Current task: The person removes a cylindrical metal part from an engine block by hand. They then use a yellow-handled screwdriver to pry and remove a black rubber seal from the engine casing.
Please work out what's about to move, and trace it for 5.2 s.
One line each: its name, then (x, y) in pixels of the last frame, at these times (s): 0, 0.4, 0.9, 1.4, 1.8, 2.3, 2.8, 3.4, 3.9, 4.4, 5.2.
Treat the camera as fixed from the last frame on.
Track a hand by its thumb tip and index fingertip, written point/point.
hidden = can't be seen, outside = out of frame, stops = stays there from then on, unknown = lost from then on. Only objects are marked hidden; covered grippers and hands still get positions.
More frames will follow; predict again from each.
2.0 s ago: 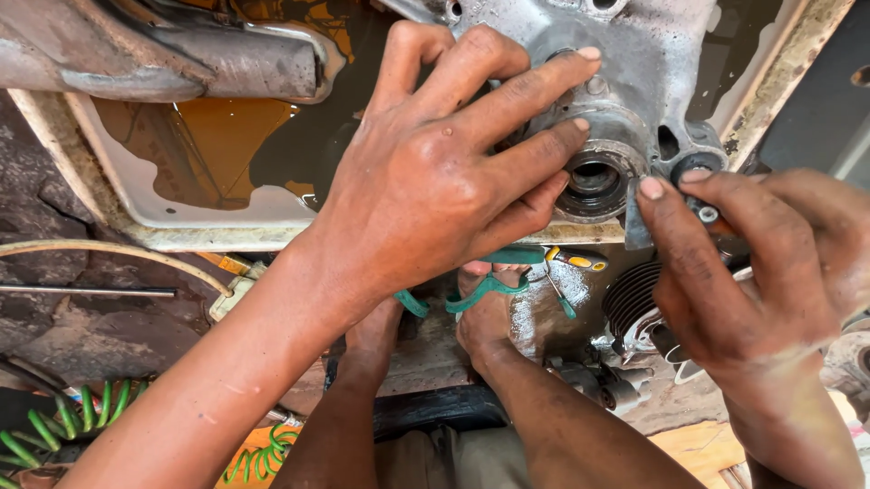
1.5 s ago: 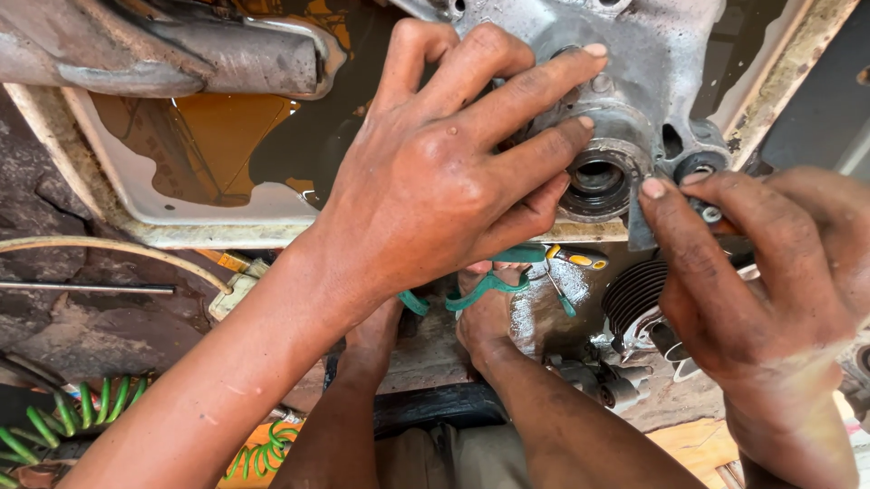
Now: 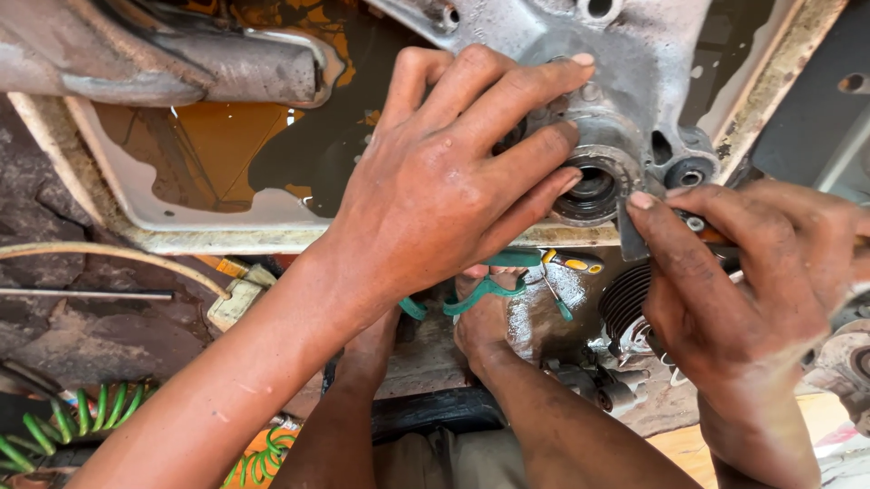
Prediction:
flat metal scraper blade: (632, 231) (626, 234) (623, 220) (638, 207) (636, 220) (632, 221) (636, 217) (631, 217) (628, 195) (628, 203) (620, 189)
left hand: (579, 156)/(555, 142) (572, 168)/(550, 146) (574, 178)/(550, 142) (569, 175)/(545, 144) (569, 174)/(545, 145) (565, 171)/(543, 144) (570, 173)/(545, 145) (567, 172)/(547, 144) (555, 171)/(544, 145) (549, 175)/(533, 148) (550, 170)/(535, 143)
right hand: (705, 217)/(634, 200) (690, 217)/(629, 206) (670, 181)/(625, 183) (715, 172)/(644, 168) (698, 186)/(647, 182) (677, 203)/(644, 181) (702, 206)/(648, 178) (675, 222)/(647, 179) (663, 180)/(632, 148) (696, 187)/(636, 158) (686, 165)/(626, 141)

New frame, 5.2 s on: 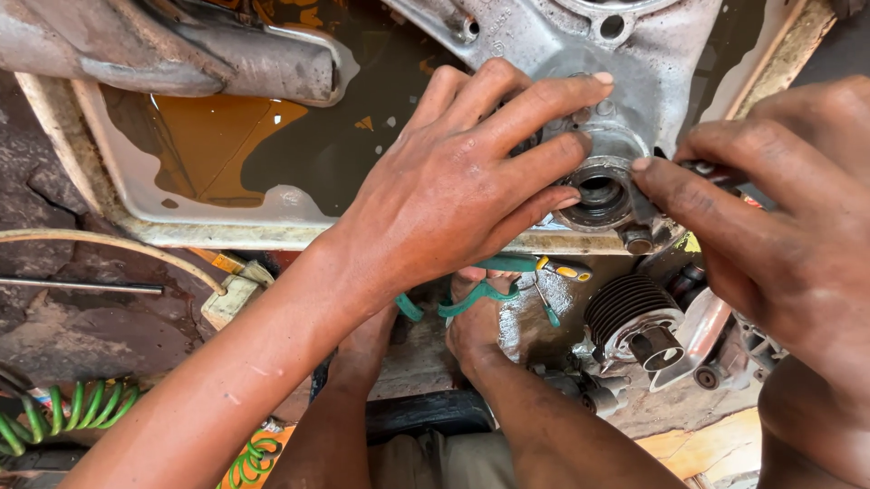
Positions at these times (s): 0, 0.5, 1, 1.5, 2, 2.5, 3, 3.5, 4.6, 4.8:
silver aluminium engine casing: (616, 95) (616, 96) (620, 92) (620, 90) (616, 92) (616, 93) (619, 87) (626, 88) (653, 72) (656, 76)
flat metal scraper blade: (640, 200) (637, 199) (649, 215) (624, 208) (619, 195) (623, 205) (639, 203) (637, 186) hidden hidden
left hand: (573, 179)/(562, 152) (571, 181)/(563, 153) (579, 184)/(560, 155) (576, 184)/(555, 153) (570, 185)/(552, 152) (568, 186)/(555, 151) (572, 180)/(547, 155) (584, 178)/(564, 148) (707, 158)/(656, 141) (708, 200)/(657, 143)
right hand: (705, 180)/(647, 154) (710, 177)/(643, 159) (674, 211)/(642, 170) (650, 196)/(624, 162) (640, 178)/(619, 161) (640, 191)/(620, 162) (669, 186)/(636, 166) (657, 156)/(638, 145) (676, 205)/(689, 193) (705, 191)/(695, 169)

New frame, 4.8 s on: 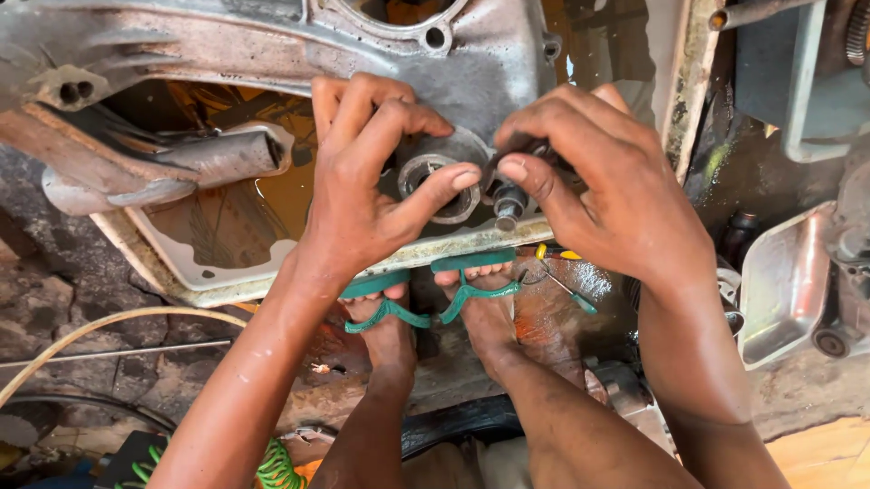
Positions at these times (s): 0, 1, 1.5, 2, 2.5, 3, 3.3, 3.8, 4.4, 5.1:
silver aluminium engine casing: (438, 79) (445, 120) (438, 135) (431, 150) (423, 165) (398, 129) (411, 130) (408, 142) (404, 142) (402, 154)
flat metal scraper blade: hidden (535, 250) (510, 276) (511, 279) (536, 257) (479, 219) (488, 207) (503, 174) (503, 170) (489, 175)
left hand: (477, 174)/(443, 136) (404, 162)/(401, 166) unknown
right hand: (505, 162)/(505, 142) (523, 266)/(524, 223) (504, 289)/(503, 252) (506, 287)/(510, 275) (503, 262)/(523, 233) (499, 197)/(471, 197) (531, 183)/(503, 190) (554, 178)/(500, 164) (553, 177)/(503, 153) (516, 177)/(509, 174)

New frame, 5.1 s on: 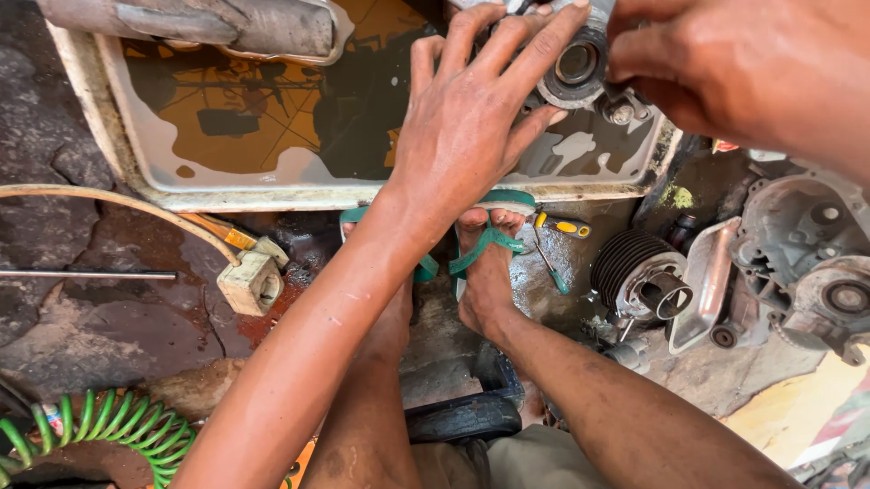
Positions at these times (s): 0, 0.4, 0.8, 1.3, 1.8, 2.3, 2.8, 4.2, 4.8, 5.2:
silver aluminium engine casing: (582, 20) (586, 18) (588, 12) (592, 8) (594, 12) (594, 16) (591, 18) (588, 17) (594, 1) outside
flat metal scraper blade: (612, 84) (627, 70) (644, 53) (647, 55) (650, 56) (652, 57) (638, 55) (614, 84) (594, 94) (580, 101)
right hand: (643, 86)/(634, 85) (613, 125)/(595, 124) (653, 56)/(645, 50) (654, 84)/(627, 59) (662, 75)/(631, 59) (636, 77)/(653, 60) (642, 77)/(642, 54) (624, 97)/(638, 94) (600, 99)/(620, 113) (585, 114)/(597, 114)

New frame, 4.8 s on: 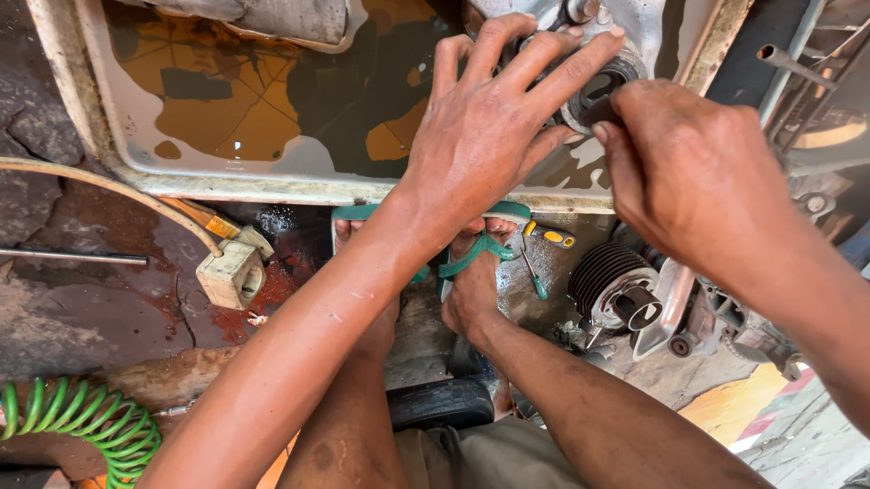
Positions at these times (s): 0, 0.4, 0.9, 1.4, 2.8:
silver aluminium engine casing: (618, 27) (620, 22) (614, 12) (610, 11) (607, 19)
flat metal scraper blade: (607, 118) (594, 124) (630, 125) (613, 124) hidden
left hand: (562, 133)/(609, 39) (557, 136)/(594, 43) (575, 138)/(592, 35) (571, 137)/(589, 35) (563, 136)/(582, 37)
right hand: (611, 124)/(629, 139) (598, 138)/(608, 139) (651, 124)/(643, 123) (647, 122)/(625, 126) (632, 134)/(619, 139)

